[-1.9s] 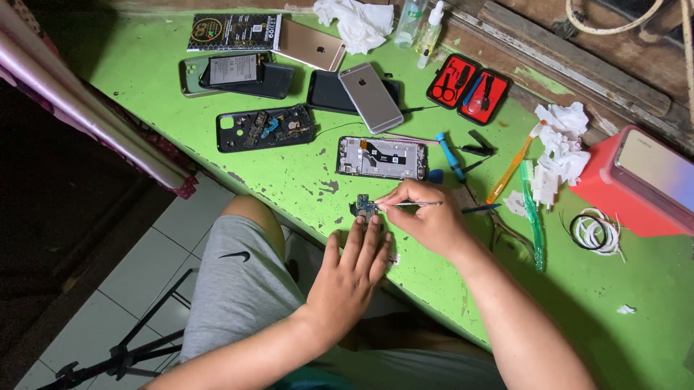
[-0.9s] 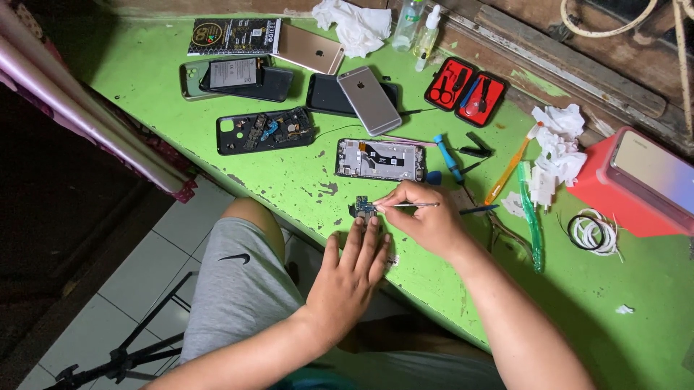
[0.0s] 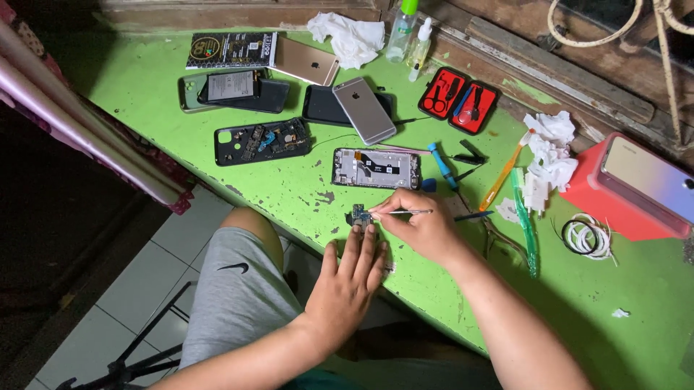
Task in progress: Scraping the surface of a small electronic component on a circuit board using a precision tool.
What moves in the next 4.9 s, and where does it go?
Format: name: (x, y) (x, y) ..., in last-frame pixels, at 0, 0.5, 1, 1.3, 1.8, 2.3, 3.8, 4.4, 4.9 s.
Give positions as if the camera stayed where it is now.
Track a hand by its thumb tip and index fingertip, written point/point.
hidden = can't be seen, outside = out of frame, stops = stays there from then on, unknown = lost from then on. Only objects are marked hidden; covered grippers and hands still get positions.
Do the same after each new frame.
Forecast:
thin metal scraping tool: (401, 212) (400, 212) (390, 203) (383, 198) (384, 199) (436, 210) (405, 206) stops
right hand: (379, 217)/(380, 217) (379, 217)/(379, 216) (385, 209)/(372, 206) (379, 227)/(380, 227) (380, 227)/(368, 207) (392, 206)/(422, 201) (383, 204)/(375, 199) stops

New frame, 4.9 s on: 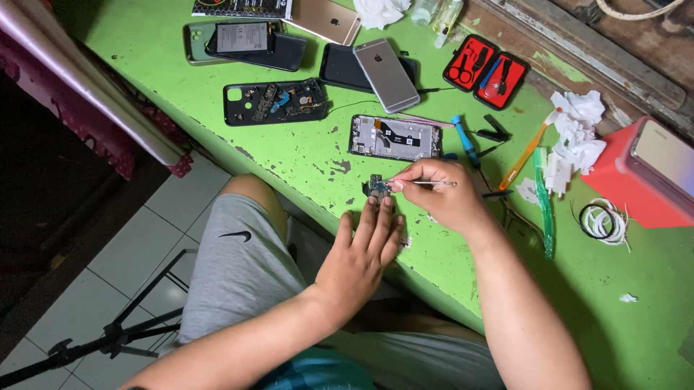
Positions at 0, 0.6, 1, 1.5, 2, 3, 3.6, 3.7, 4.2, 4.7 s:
left hand: (385, 253)/(401, 221) (391, 261)/(400, 222) (391, 263)/(400, 222) (392, 265)/(400, 222) (392, 262)/(400, 222) (387, 255)/(401, 221) (391, 257)/(401, 221) (391, 257)/(400, 221) (393, 259)/(400, 222) (393, 264)/(400, 222)

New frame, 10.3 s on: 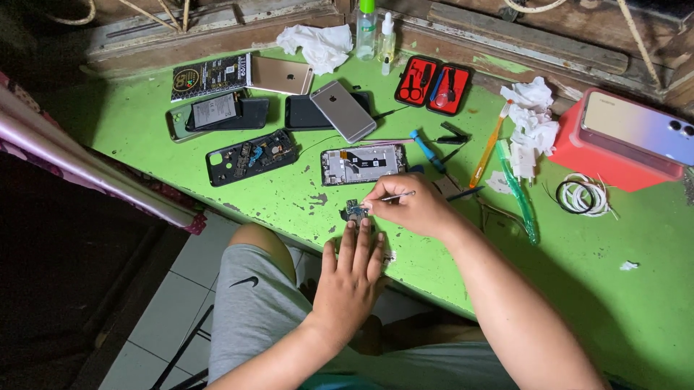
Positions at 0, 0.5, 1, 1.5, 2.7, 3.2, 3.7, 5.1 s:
thin metal scraping tool: (388, 198) (387, 199) (387, 200) (391, 193) (395, 188) (403, 189) (389, 189) (403, 183)
left hand: (390, 273)/(381, 233) (388, 272)/(381, 234) (388, 273)/(380, 235) (388, 272)/(380, 234) (390, 275)/(381, 235) (352, 227)/(358, 198) (363, 250)/(359, 220) (347, 236)/(347, 208)
right hand: (368, 205)/(368, 206) (366, 206)/(365, 206) (366, 210)/(365, 208) (373, 200)/(371, 201) (374, 191)/(373, 193) (383, 179)/(374, 186) (374, 195)/(378, 196) (384, 182)/(381, 190)

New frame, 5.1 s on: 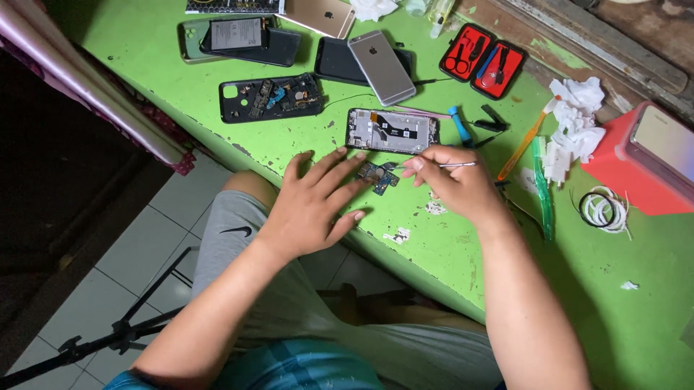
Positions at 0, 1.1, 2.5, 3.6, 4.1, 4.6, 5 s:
left hand: (367, 212)/(371, 181) (360, 208)/(375, 188) (378, 257)/(383, 188) (358, 237)/(384, 187) stops
right hand: (415, 160)/(408, 169) (412, 171)/(409, 169) stops

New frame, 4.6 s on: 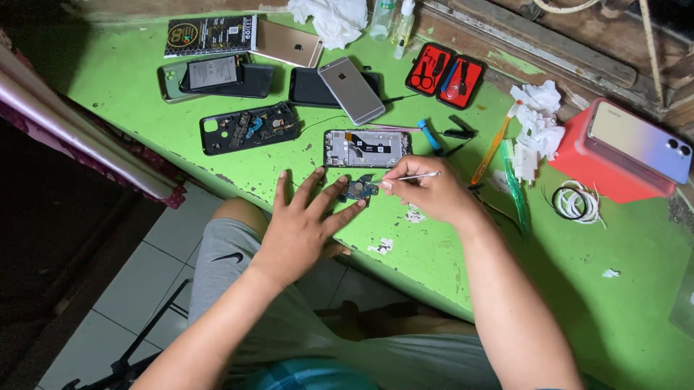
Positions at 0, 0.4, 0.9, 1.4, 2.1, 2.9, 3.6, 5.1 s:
left hand: (346, 251)/(363, 203) (347, 251)/(363, 202) (347, 252)/(362, 202) (346, 251)/(362, 202) (347, 253)/(352, 201) (346, 257)/(346, 194) (345, 254)/(355, 203) (343, 253)/(354, 204)
right hand: (388, 186)/(385, 179) (388, 186)/(386, 179) (389, 186)/(385, 180) (389, 184)/(386, 177) (375, 182)/(367, 183) (388, 185)/(378, 175) (377, 192)/(374, 184) (378, 190)/(375, 182)

